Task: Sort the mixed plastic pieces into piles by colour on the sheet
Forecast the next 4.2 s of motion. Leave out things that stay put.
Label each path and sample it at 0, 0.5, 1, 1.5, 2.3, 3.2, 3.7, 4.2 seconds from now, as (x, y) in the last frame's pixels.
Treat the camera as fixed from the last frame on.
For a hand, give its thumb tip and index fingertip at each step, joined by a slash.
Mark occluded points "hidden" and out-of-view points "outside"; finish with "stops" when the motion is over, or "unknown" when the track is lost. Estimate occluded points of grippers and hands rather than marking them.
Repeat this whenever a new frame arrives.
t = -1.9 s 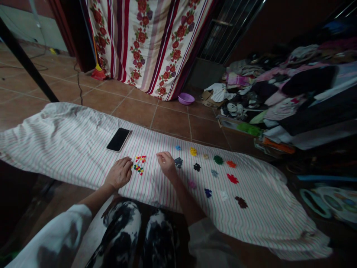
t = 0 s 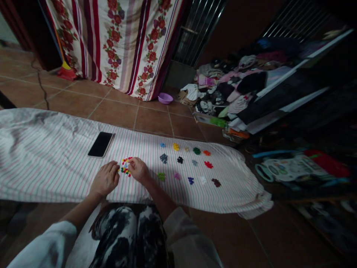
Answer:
small white plastic piece: (128, 163) (141, 163) (194, 176) (206, 183) hidden hidden hidden hidden
right hand: (130, 165)/(127, 164) (145, 165)/(140, 164) (198, 177)/(195, 175) (209, 186)/(207, 185) (210, 186)/(208, 182) (147, 175)/(141, 172) (133, 171)/(128, 166) (132, 170)/(128, 165)

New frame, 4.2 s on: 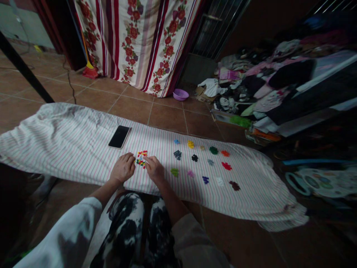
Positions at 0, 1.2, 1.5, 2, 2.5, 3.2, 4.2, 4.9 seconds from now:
small white plastic piece: hidden (150, 164) (165, 169) (218, 187) (219, 183) hidden hidden hidden
right hand: (147, 163)/(143, 158) (152, 163)/(149, 165) (166, 171)/(164, 170) (221, 186)/(220, 188) (219, 184)/(221, 182) (216, 179)/(217, 177) (215, 178)/(217, 176) (213, 178)/(216, 176)

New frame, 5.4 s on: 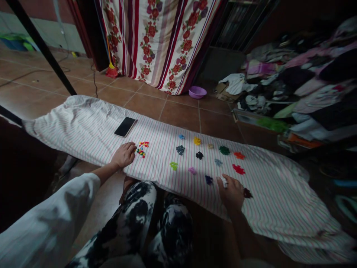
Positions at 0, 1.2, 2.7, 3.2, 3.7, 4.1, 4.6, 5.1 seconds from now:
small white plastic piece: hidden hidden (142, 145) (148, 147) (155, 149) (200, 160) (230, 180) (224, 181)
left hand: (134, 152)/(137, 149) (129, 148)/(132, 147) stops
right hand: (220, 179)/(223, 176) (151, 150)/(146, 148) (145, 145)/(143, 145) (149, 150)/(148, 148) (155, 150)/(154, 148) (202, 163)/(200, 159) (233, 182)/(230, 179) (229, 182)/(225, 178)

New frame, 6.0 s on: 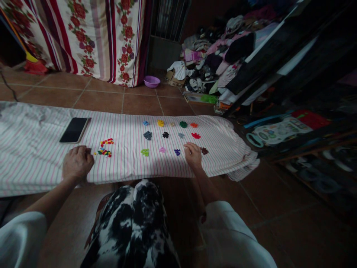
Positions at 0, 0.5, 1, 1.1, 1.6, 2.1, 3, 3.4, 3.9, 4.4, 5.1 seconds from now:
right hand: (187, 148)/(184, 147) (170, 153)/(165, 150) (161, 152)/(157, 148) (160, 152)/(156, 149) (159, 153)/(156, 149) (177, 153)/(177, 149) (173, 152)/(171, 149) (175, 154)/(173, 148) (175, 153)/(174, 148) (175, 153)/(175, 149) (125, 154)/(118, 153)

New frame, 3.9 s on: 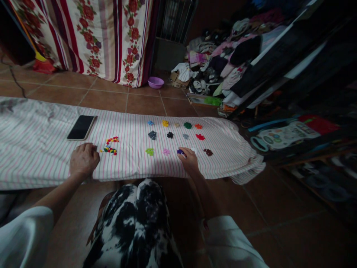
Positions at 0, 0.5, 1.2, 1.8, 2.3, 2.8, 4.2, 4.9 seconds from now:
small light blue plastic piece: hidden hidden hidden hidden hidden hidden (124, 142) (153, 141)
right hand: (179, 153)/(178, 149) (179, 153)/(179, 149) (130, 153)/(123, 151) (115, 153)/(110, 153) (110, 147)/(107, 145) (110, 146)/(109, 146) (124, 144)/(123, 143) (153, 144)/(153, 143)

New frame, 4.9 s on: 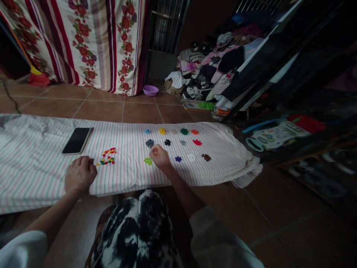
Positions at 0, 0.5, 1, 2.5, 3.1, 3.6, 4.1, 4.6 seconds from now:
small light blue plastic piece: (151, 150) (167, 146) (157, 133) (150, 129) (149, 129) hidden hidden hidden
right hand: (151, 153)/(151, 152) (167, 149)/(167, 148) (157, 136)/(153, 134) (151, 129)/(148, 127) (151, 129)/(147, 127) (121, 145)/(116, 146) (114, 157)/(110, 153) (113, 157)/(107, 156)

